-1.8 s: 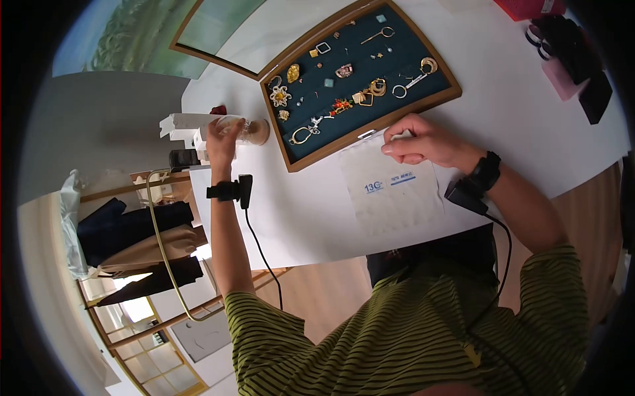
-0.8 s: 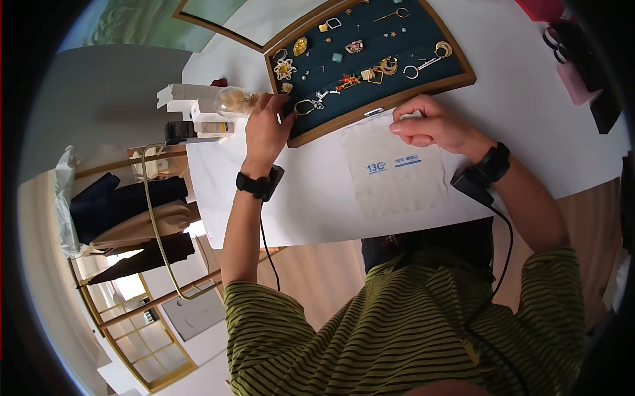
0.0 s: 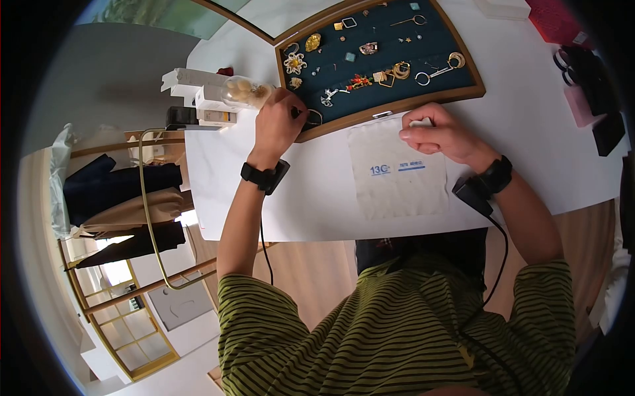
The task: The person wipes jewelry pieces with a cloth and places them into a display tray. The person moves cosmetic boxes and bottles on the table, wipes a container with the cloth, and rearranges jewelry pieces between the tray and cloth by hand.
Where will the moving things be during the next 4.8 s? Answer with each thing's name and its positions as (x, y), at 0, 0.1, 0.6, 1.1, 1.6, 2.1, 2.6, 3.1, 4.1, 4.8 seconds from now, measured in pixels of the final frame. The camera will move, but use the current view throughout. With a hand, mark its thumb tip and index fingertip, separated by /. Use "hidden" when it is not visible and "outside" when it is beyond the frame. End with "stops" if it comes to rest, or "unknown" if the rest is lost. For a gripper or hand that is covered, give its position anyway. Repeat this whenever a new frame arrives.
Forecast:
clear jar of beige sponges: (246, 93) (246, 93) (246, 93) (246, 93) (246, 93) (246, 93) (246, 93) (246, 93) (233, 53) (220, 51)
small white wiping cloth: (421, 123) (421, 122) (420, 122) (419, 123) (419, 123) (423, 135) (408, 147) (265, 124) (218, 49) (209, 82)
white square-topped box: (210, 99) (210, 99) (210, 99) (210, 99) (210, 99) (210, 99) (210, 99) (210, 99) (216, 99) (239, 126)
left hand: (301, 111)/(301, 106) (301, 110)/(301, 107) (299, 110)/(298, 108) (249, 91)/(241, 80) (297, 109)/(296, 99) (295, 115)/(294, 107) (267, 122)/(260, 112) (269, 137)/(265, 128) (216, 114)/(197, 112) (197, 130)/(178, 134)
right hand: (401, 135)/(413, 146) (401, 135)/(413, 146) (400, 135)/(415, 147) (400, 136)/(411, 143) (401, 136)/(409, 143) (403, 123)/(422, 146) (382, 122)/(392, 145) (260, 147)/(256, 128) (221, 65)/(218, 37) (205, 102)/(205, 70)

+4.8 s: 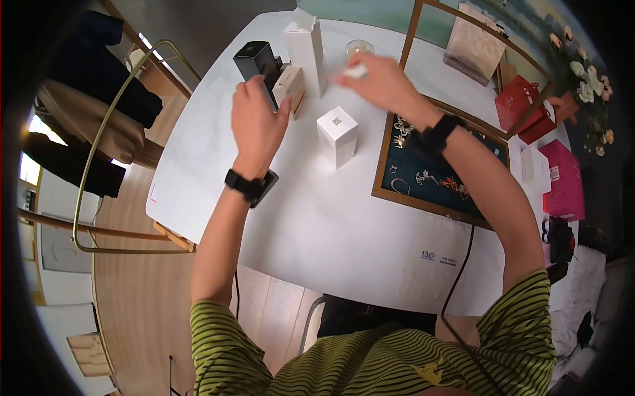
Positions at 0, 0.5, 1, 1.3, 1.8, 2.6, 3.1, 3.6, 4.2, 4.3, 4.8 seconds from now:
small white wiping cloth: (355, 71) (362, 64) (367, 59) (367, 58) (388, 68) (405, 68) (407, 78) (413, 89) (422, 103) (422, 107) (426, 124)
white square-topped box: (337, 137) (366, 95) (368, 78) (363, 72) (368, 67) stops
beige cosmetic box: (291, 89) (305, 109) (357, 101) stops
tall white open box: (306, 54) (306, 54) (306, 54) (306, 54) (306, 54) (326, 82) stops
tall black box: (257, 67) (257, 67) (257, 67) (257, 67) (257, 67) (257, 67) (257, 67) (282, 70) (310, 33) stops
left hand: (291, 98)/(265, 79) (300, 117)/(286, 106) (355, 114)/(337, 104) (358, 112)/(335, 105) (338, 84)/(307, 68) (336, 68)/(297, 41) (318, 58)/(276, 40) (284, 49)/(255, 36) (319, 34)/(296, 21) (315, 29)/(291, 22) (269, 67)/(273, 47)
right hand: (334, 83)/(356, 57) (360, 90)/(371, 67) (370, 75)/(375, 57) (371, 78)/(369, 51) (398, 69)/(397, 47) (405, 71)/(401, 58) (404, 80)/(401, 68) (409, 94)/(404, 83) (418, 108)/(411, 97) (419, 110)/(413, 99) (423, 128)/(417, 116)

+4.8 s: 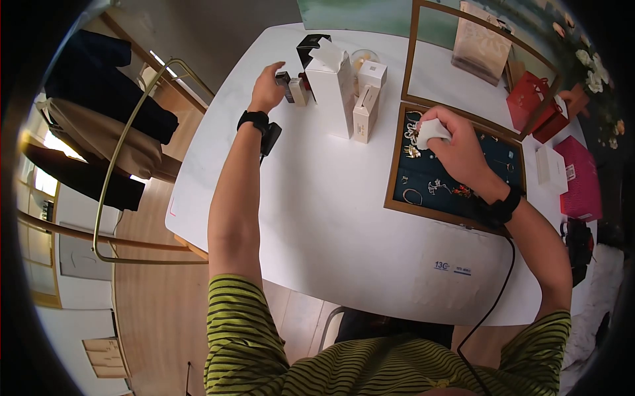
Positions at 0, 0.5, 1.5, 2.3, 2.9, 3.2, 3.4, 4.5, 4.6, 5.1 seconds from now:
small white wiping cloth: (432, 133) (429, 135) (441, 142) (441, 149) (444, 146) (448, 147) (466, 150) (527, 207) hidden hidden
small dark lipstick box: (285, 86) (294, 105) (309, 115) (309, 115) (311, 112) (312, 113) stops
small cream lipstick box: (298, 91) (298, 91) (297, 93) (301, 106) (305, 99) hidden hidden hidden hidden hidden
left hand: (276, 83)/(279, 63) (289, 99)/(280, 89) (288, 93)/(283, 83) (296, 108)/(288, 97) (320, 122)/(301, 98) (318, 124)/(311, 99) (311, 125)/(303, 95) (489, 262)/(493, 263) (488, 265)/(491, 265) (485, 248)/(488, 252)
right hand: (429, 137)/(422, 125) (428, 140)/(422, 130) (439, 148)/(433, 137) (438, 153)/(434, 144) (440, 151)/(435, 139) (445, 153)/(439, 140) (463, 155)/(456, 143) (521, 205)/(515, 199) (515, 209)/(510, 203) (508, 216)/(510, 213)

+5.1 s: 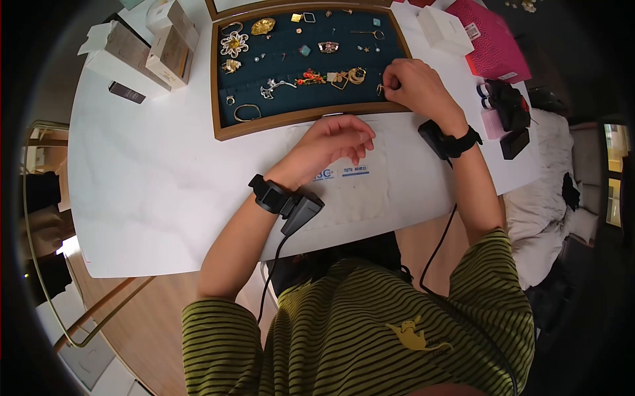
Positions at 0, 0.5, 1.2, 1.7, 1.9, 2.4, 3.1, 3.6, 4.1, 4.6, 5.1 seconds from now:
small white wiping cloth: hidden hidden (402, 82) (402, 81) (401, 81) (402, 82) (404, 81) (411, 80) (380, 140) (407, 90) (404, 82)
silver hoop with long pin: (380, 90) (378, 79) (378, 81) (378, 82) (378, 82) (378, 82) (379, 75) (386, 90) (386, 90) (381, 90) (383, 86)
left hand: (363, 135)/(371, 138) (363, 135)/(370, 138) (362, 136)/(370, 138) (362, 138)/(370, 138) (361, 136)/(368, 136) (359, 137)/(367, 137) (345, 153)/(348, 146) (353, 140)/(360, 143) (348, 133)/(357, 134) stops
right hand: (393, 88)/(394, 84) (389, 83)/(391, 79) (390, 85)/(392, 82) (391, 85)/(393, 84) (392, 86)/(394, 83) (392, 85)/(394, 82) (397, 82)/(399, 81) (398, 82)/(399, 81) (374, 150)/(372, 144) (387, 98)/(391, 92) (389, 86)/(393, 84)

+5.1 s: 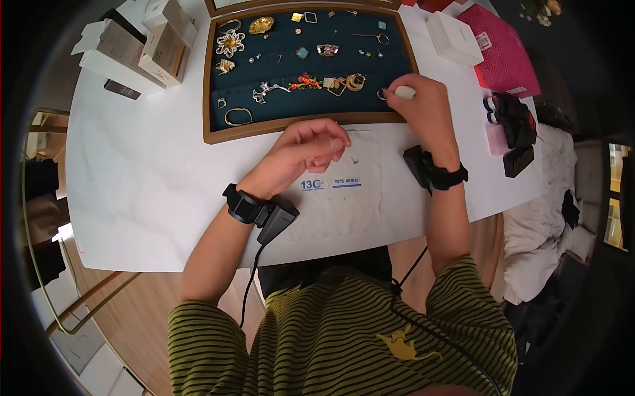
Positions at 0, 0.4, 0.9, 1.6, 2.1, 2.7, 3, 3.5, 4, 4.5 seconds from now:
small white wiping cloth: (405, 92) (392, 126) (431, 86) (419, 89) (415, 92) (416, 92) (417, 91) hidden hidden hidden
silver hoop with long pin: (383, 94) (356, 149) (322, 176) (312, 166) hidden hidden hidden hidden hidden hidden
left hand: (338, 143)/(346, 144) (347, 151)/(354, 146) (329, 176)/(321, 175) (321, 163)/(321, 155) (377, 145)/(378, 139) (379, 144)/(376, 139) (372, 145)/(371, 140) (349, 154)/(352, 150) (347, 154)/(350, 150) (350, 156)/(355, 154)
right hand: (389, 96)/(393, 94) (367, 130)/(371, 126) (412, 84)/(417, 76) (414, 95)/(416, 94) stops

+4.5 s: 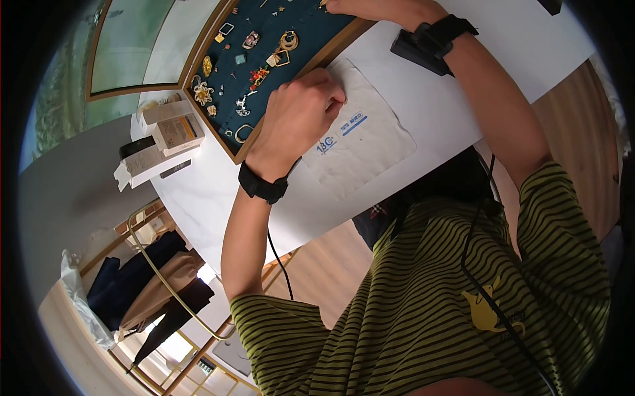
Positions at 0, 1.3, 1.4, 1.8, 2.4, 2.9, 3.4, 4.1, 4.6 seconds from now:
tiny stud earring: (345, 101) (346, 79) stops
left hand: (334, 103)/(337, 98) (275, 94)/(276, 89) (252, 106)/(252, 101) (222, 117)/(220, 109) (226, 76)/(225, 71) (227, 75)/(226, 72) (221, 76)/(219, 73) (334, 115)/(335, 113) (256, 94)/(251, 86)
right hand: (337, 3)/outside (336, 4)/outside (331, 1)/outside outside outside outside stops

